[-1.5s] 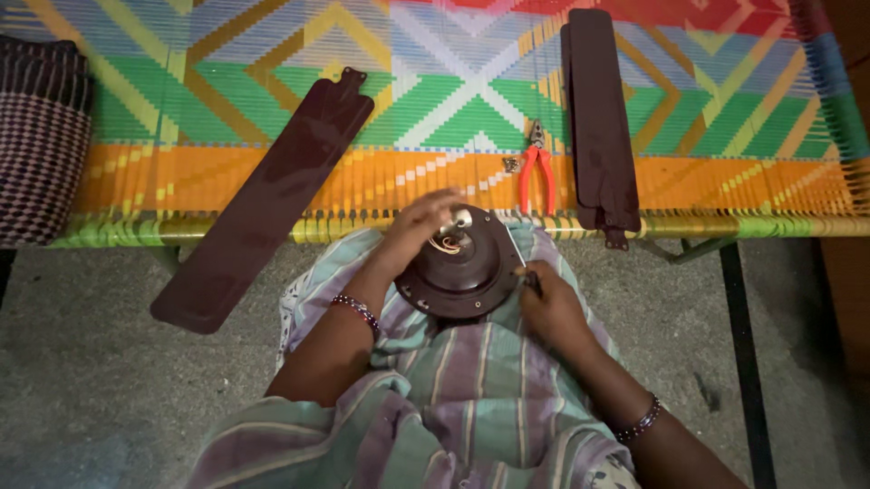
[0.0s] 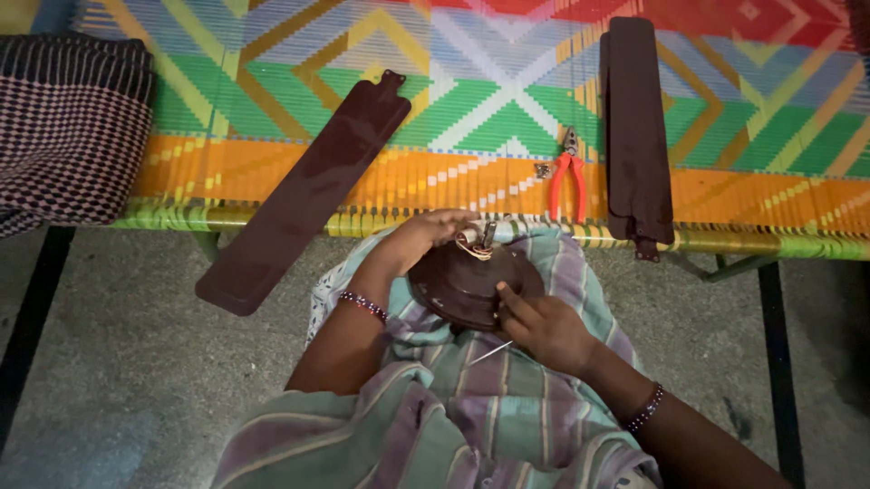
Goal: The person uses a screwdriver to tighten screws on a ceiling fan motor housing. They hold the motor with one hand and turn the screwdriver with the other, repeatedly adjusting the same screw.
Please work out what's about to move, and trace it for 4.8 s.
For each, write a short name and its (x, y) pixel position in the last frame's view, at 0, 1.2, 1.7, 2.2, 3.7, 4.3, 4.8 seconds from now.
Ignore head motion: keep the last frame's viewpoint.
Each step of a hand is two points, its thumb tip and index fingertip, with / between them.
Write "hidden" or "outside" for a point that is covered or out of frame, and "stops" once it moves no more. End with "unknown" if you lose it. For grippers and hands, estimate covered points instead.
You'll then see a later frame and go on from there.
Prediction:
black-handled screwdriver: (514, 341) (507, 343) (519, 327) (524, 303) (554, 292) (546, 317) (541, 316)
left hand: (454, 228)/(474, 220) (464, 248)/(484, 226) (466, 248)/(483, 227) (466, 242)/(481, 227) stops
right hand: (512, 331)/(502, 311) (510, 330)/(496, 308) (500, 323)/(505, 295) (511, 301)/(506, 275) (576, 339)/(550, 263) (558, 316)/(534, 287) (538, 331)/(533, 294)

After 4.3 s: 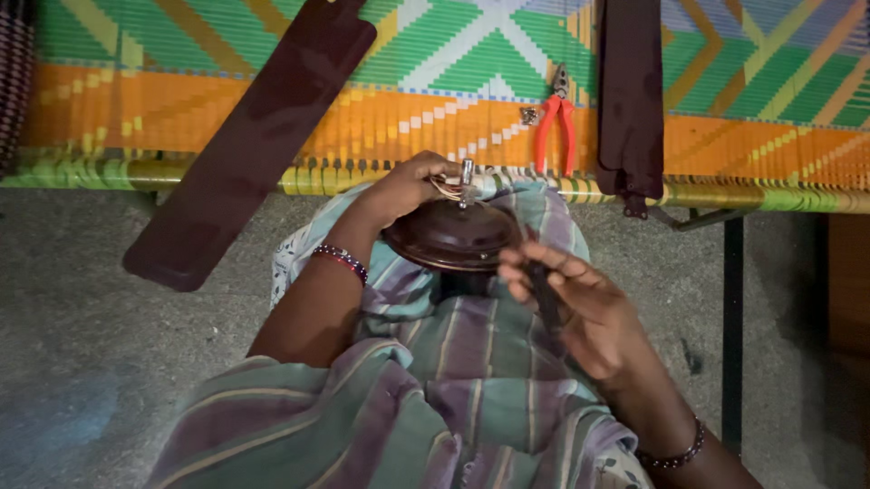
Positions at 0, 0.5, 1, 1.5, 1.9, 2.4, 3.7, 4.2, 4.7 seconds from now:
black-handled screwdriver: (537, 276) (530, 274) (546, 250) (516, 243) (513, 239) (509, 237) (508, 238) (515, 228) (556, 228)
left hand: (445, 193)/(463, 172) (451, 191)/(463, 171) (455, 176)/(459, 173) (459, 186)/(462, 178) (461, 188)/(463, 175) (459, 190)/(475, 175) (466, 194)/(477, 185) (467, 195)/(474, 180) (466, 195)/(481, 181)
right hand: (551, 275)/(524, 243) (527, 290)/(521, 250) (539, 258)/(539, 239) (508, 249)/(510, 238) (505, 245)/(508, 234) (501, 247)/(502, 233) (496, 240)/(501, 225) (503, 225)/(512, 214) (558, 232)/(572, 221)

